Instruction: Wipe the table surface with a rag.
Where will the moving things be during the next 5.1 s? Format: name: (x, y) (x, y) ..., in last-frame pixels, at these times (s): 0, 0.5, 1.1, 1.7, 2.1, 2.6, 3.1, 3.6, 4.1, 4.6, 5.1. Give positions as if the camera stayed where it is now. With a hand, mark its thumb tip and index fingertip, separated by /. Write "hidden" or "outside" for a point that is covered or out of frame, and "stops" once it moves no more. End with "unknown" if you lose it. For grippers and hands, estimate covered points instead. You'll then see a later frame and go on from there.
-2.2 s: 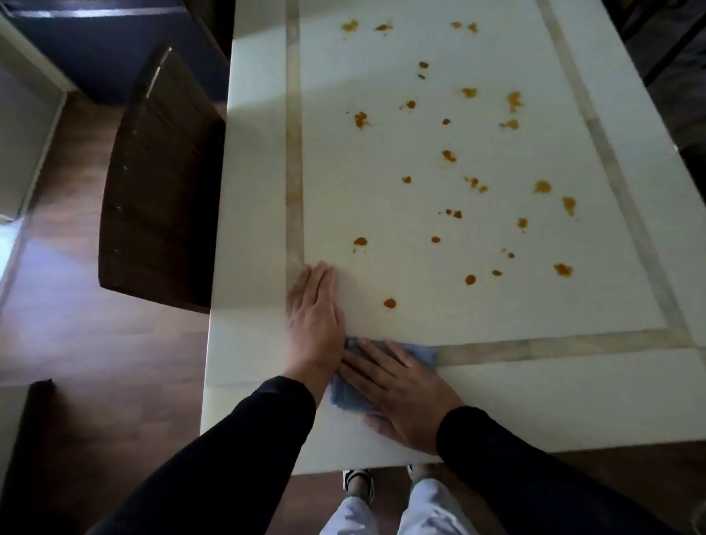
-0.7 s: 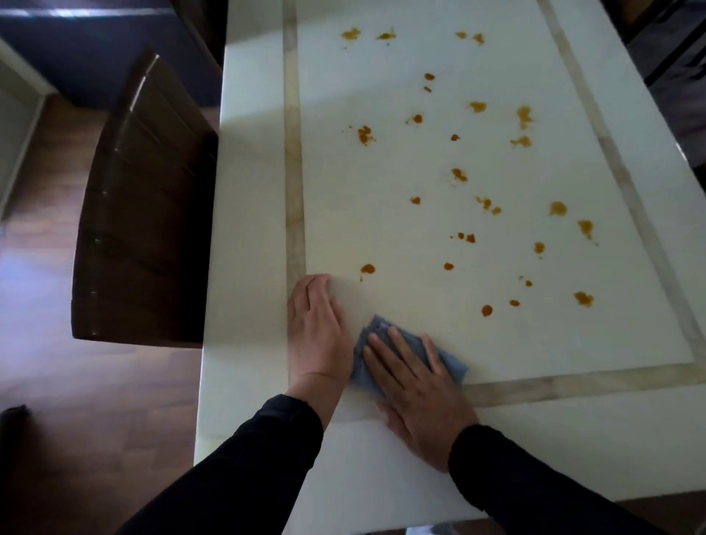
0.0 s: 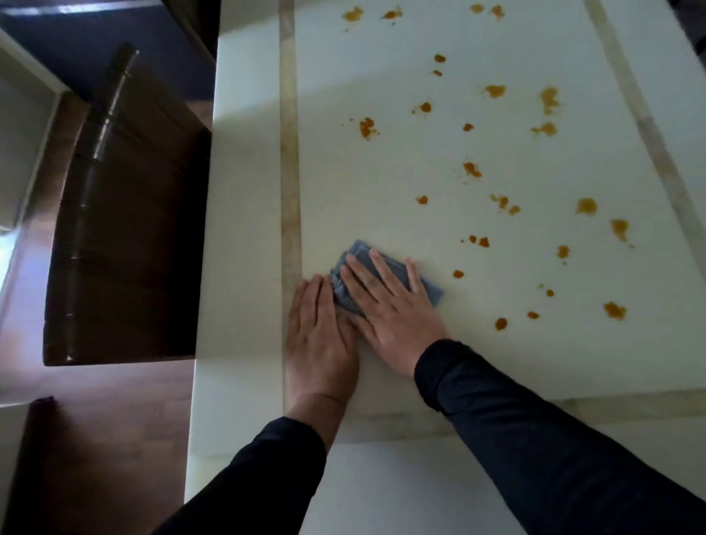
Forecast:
blue-gray folded rag: (384, 287) (441, 301) (525, 282) (514, 300) (480, 252) (497, 249) (479, 280) (436, 222) (494, 173) (537, 189) (573, 224)
left hand: (333, 309)/(317, 278) (345, 317)/(323, 283) (422, 300)/(398, 259) (421, 301)/(398, 261) (421, 299)/(396, 263) (422, 300)/(399, 262) (383, 228)/(385, 218) (391, 228)/(376, 213) (384, 231)/(373, 208) (478, 214)/(456, 181) (476, 220)/(459, 189)
right hand: (353, 313)/(351, 266) (414, 328)/(415, 277) (486, 296)/(499, 252) (468, 331)/(486, 277) (463, 284)/(447, 241) (478, 287)/(462, 239) (466, 329)/(444, 276) (416, 257)/(401, 215) (466, 190)/(471, 152) (510, 210)/(511, 170) (541, 253)/(547, 206)

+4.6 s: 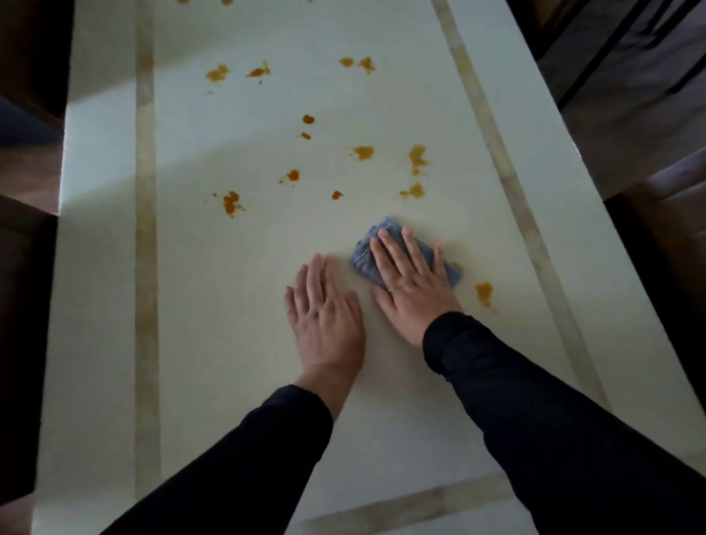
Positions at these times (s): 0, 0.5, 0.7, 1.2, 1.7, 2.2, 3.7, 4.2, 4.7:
blue-gray folded rag: (404, 260) (443, 291) (448, 313) (477, 268) (472, 247) (451, 294) (251, 234) (272, 187) (357, 179)
left hand: (345, 294)/(323, 259) (347, 297)/(329, 265) (365, 301)/(348, 262) (377, 303)/(355, 271) (380, 303)/(355, 271) (378, 301)/(356, 267) (209, 252)/(187, 234) (220, 223)/(195, 202) (235, 222)/(208, 198)
right hand: (377, 285)/(380, 240) (416, 324)/(417, 275) (415, 345)/(422, 297) (455, 297)/(450, 254) (447, 273)/(444, 232) (426, 329)/(420, 282) (230, 279)/(205, 235) (246, 217)/(240, 176) (335, 207)/(332, 168)

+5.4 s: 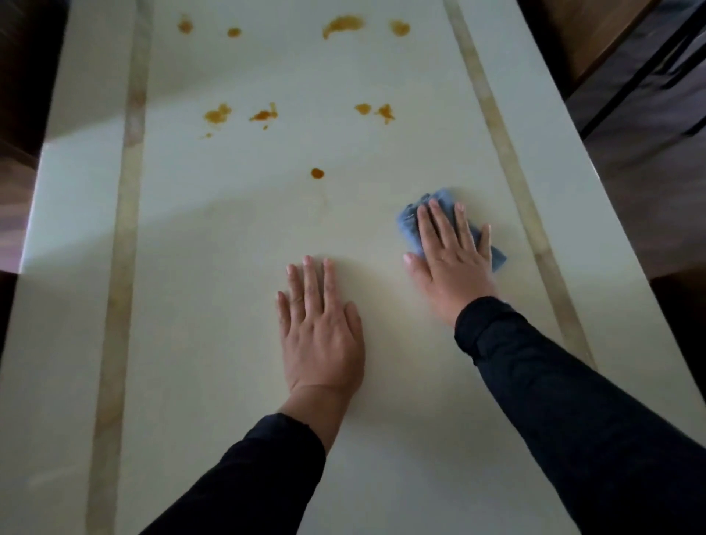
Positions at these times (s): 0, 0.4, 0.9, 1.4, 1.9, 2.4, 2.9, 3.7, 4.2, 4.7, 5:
blue-gray folded rag: (447, 234) (467, 219) (298, 265) (234, 206) (288, 183) (427, 220) (512, 289) hidden hidden outside outside
left hand: (344, 303)/(320, 262) (306, 302)/(292, 257) (219, 267)/(187, 238) (213, 270)/(176, 234) (211, 273)/(177, 237) (213, 273)/(188, 242) (336, 363)/(314, 325) unknown
right hand: (412, 250)/(426, 209) (433, 230)/(446, 190) (270, 313)/(260, 261) (205, 234)/(193, 195) (265, 208)/(257, 171) (407, 238)/(410, 199) (524, 307)/(501, 291) unknown

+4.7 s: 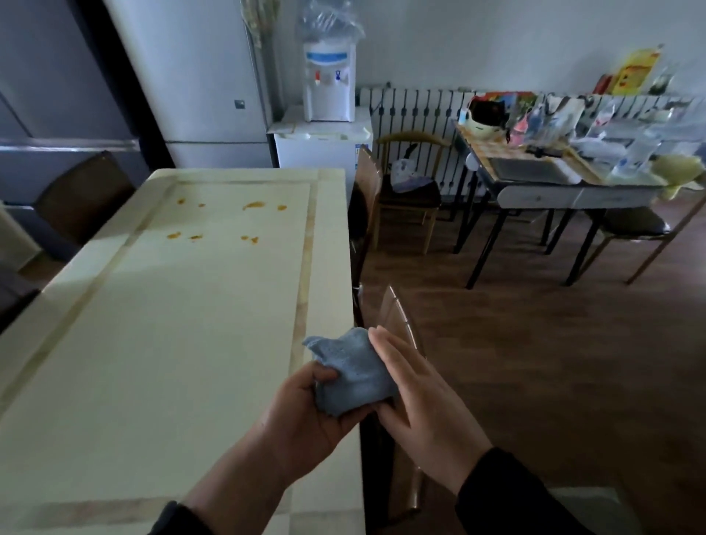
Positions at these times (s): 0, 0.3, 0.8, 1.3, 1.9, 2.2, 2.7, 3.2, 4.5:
blue-gray folded rag: (351, 372) (367, 318) (406, 245) (374, 198) (322, 189) (298, 196) (262, 232) (268, 252) (228, 250)
left hand: (341, 379)/(367, 366) (355, 314)/(374, 309) (403, 247)/(401, 246) (371, 199)/(378, 188) (326, 187)/(316, 188) (299, 198)/(291, 199) (263, 240)/(253, 233) (232, 265)/(219, 264) (209, 267)/(187, 272)
right hand: (372, 399)/(374, 326) (392, 329)/(378, 278) (428, 247)/(408, 204) (395, 198)/(372, 168) (334, 184)/(308, 169) (311, 179)/(286, 185) (280, 220)/(260, 231) (283, 259)/(261, 264) (236, 260)/(213, 262)

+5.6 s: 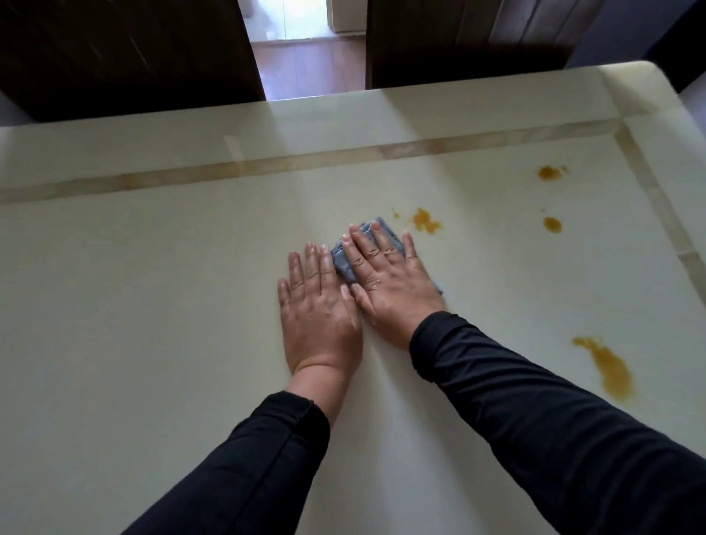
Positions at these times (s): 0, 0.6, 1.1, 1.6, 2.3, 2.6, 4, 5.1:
blue-gray folded rag: (383, 265) (465, 239) (521, 371) (586, 454) (606, 424) (586, 392) (519, 277) (536, 175)
left hand: (339, 287)/(317, 248) (337, 288)/(318, 250) (353, 296)/(337, 257) (480, 406)/(447, 355) (477, 401)/(449, 353) (519, 375)/(502, 326) (474, 269)/(463, 227) (485, 219)/(471, 179)
right hand: (355, 281)/(351, 235) (441, 253)/(446, 211) (487, 394)/(496, 338) (551, 479)/(551, 416) (588, 453)/(561, 400) (552, 418)/(548, 359) (493, 292)/(487, 246) (518, 182)/(526, 147)

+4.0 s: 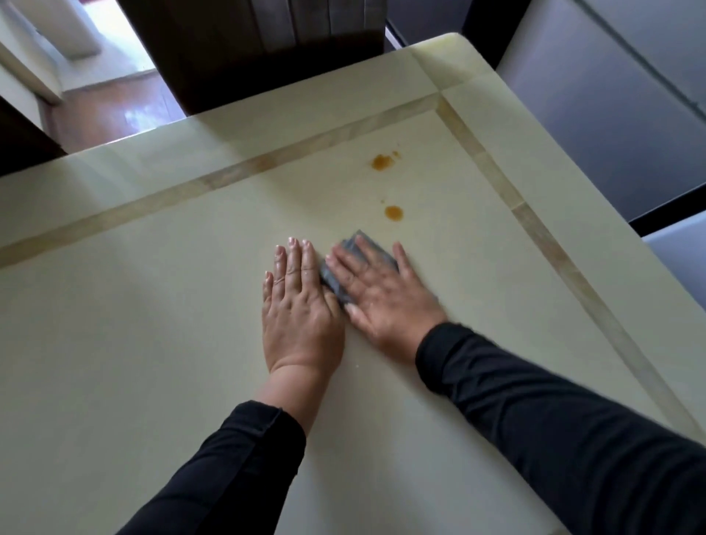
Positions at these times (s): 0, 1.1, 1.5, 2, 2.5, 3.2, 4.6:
blue-gray folded rag: (370, 276) (369, 166) (436, 160) (503, 267) (466, 311) (347, 396) outside
left hand: (321, 281)/(302, 241) (324, 226)/(299, 188) (322, 226)/(298, 189) (337, 241)/(313, 205) (369, 378)/(356, 323) (261, 481)/(235, 427) outside
right hand: (346, 299)/(334, 252) (353, 177)/(352, 141) (413, 167)/(423, 132) (474, 280)/(491, 235) (429, 319)/(455, 272) (324, 438)/(310, 376) outside

